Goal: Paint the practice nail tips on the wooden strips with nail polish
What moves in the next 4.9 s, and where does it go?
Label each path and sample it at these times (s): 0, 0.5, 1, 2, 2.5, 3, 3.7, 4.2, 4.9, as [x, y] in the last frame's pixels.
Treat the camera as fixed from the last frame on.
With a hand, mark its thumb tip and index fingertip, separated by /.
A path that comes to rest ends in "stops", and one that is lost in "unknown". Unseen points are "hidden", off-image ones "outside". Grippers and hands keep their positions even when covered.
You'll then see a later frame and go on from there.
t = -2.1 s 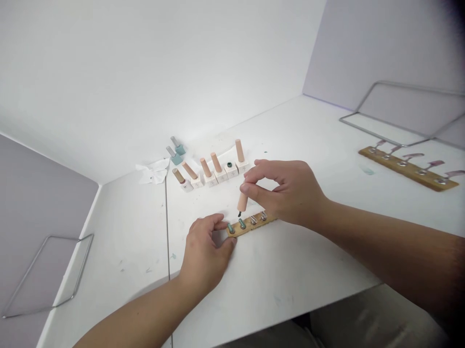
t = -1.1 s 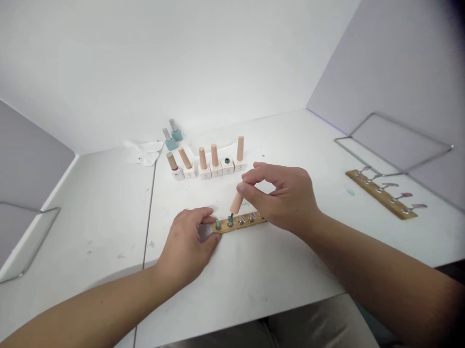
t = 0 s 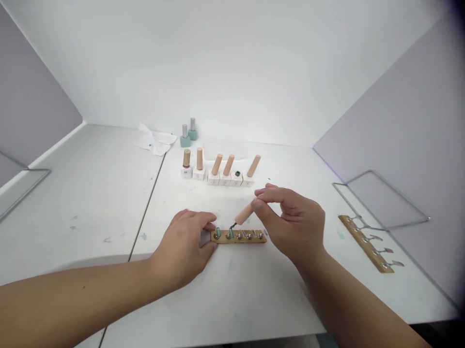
peach nail polish cap with brush: [245, 214] [244, 215] [248, 225] [246, 226] [244, 217] [244, 225] [244, 222] [243, 213] [246, 231]
right hand: [258, 202]/[257, 214] [257, 204]/[256, 212] [260, 209]/[262, 217] [257, 213]/[257, 221] [258, 209]/[258, 217] [256, 216]/[257, 225] [254, 209]/[256, 215] [257, 205]/[254, 208] [257, 215]/[259, 222]

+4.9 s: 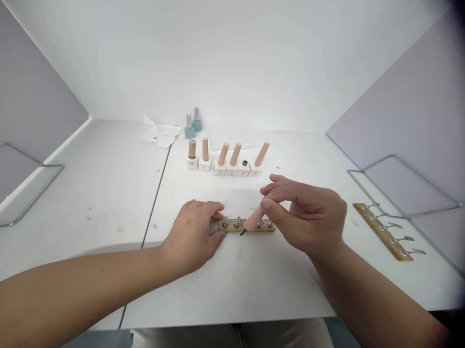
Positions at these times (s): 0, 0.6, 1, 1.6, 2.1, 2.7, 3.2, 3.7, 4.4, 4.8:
peach nail polish cap with brush: [254, 218] [252, 200] [252, 213] [253, 204] [253, 208] [254, 208] [254, 206] [254, 203] [253, 211] [257, 214]
right hand: [266, 203]/[268, 209] [265, 193]/[264, 199] [266, 199]/[268, 207] [266, 192]/[267, 200] [266, 196]/[268, 200] [267, 195]/[269, 198] [267, 194]/[268, 194] [268, 192]/[269, 193] [265, 197]/[270, 210] [269, 198]/[272, 209]

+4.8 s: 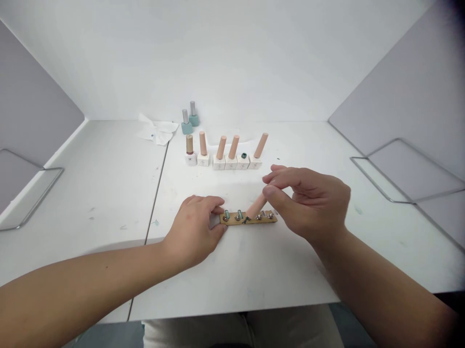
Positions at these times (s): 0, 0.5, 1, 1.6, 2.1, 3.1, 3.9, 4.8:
peach nail polish cap with brush: [256, 206] [253, 195] [253, 199] [255, 206] [253, 193] [254, 193] [254, 196] [253, 197]
right hand: [268, 189]/[271, 200] [265, 183]/[265, 190] [265, 187]/[267, 193] [267, 189]/[271, 198] [267, 181]/[268, 183] [267, 182]/[267, 186] [266, 182]/[268, 188] [266, 182]/[267, 190]

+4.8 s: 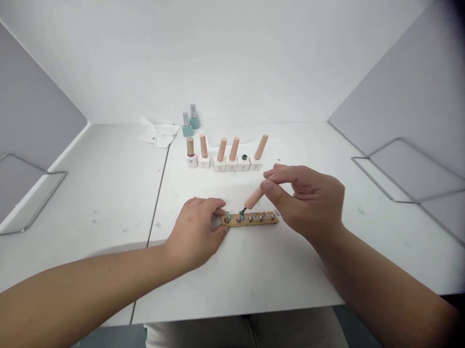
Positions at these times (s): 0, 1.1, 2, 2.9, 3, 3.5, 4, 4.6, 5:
peach nail polish cap with brush: [254, 198] [255, 195] [255, 198] [256, 204] [258, 207] [254, 195] [254, 203] [253, 200] [254, 197]

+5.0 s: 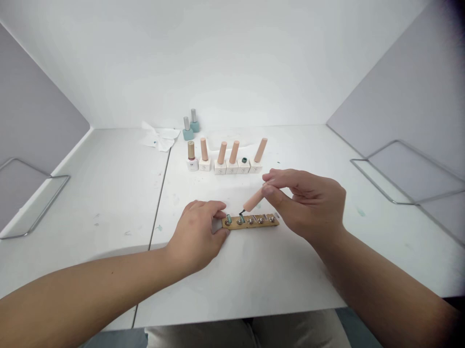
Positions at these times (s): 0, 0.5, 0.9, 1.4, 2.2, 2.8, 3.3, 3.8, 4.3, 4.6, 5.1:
peach nail polish cap with brush: [254, 200] [256, 211] [255, 200] [258, 211] [256, 206] [255, 202] [255, 200] [255, 199] [254, 209] [254, 201] [254, 210]
right hand: [266, 190]/[265, 192] [268, 196]/[270, 206] [267, 186]/[266, 190] [268, 194]/[271, 201] [268, 192]/[270, 198] [268, 190]/[269, 196] [268, 187]/[267, 191] [267, 188]/[267, 189] [265, 194]/[268, 200] [268, 189]/[264, 189] [267, 196]/[269, 201]

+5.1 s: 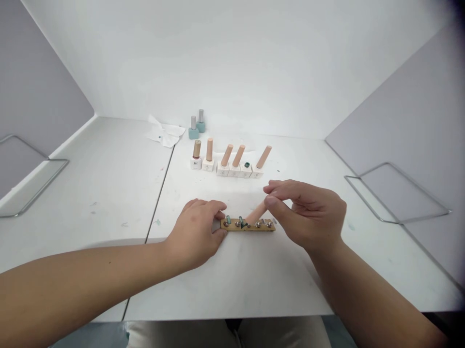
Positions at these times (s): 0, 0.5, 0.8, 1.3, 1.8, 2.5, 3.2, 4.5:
peach nail polish cap with brush: [256, 213] [256, 207] [257, 201] [257, 209] [258, 203] [259, 206] [280, 183] [258, 151]
right hand: [270, 200]/[272, 205] [269, 193]/[270, 198] [271, 190]/[269, 195] [270, 196]/[272, 201] [273, 193]/[272, 195] [274, 194]/[275, 196] [297, 172]/[297, 174] [270, 139]/[269, 144]

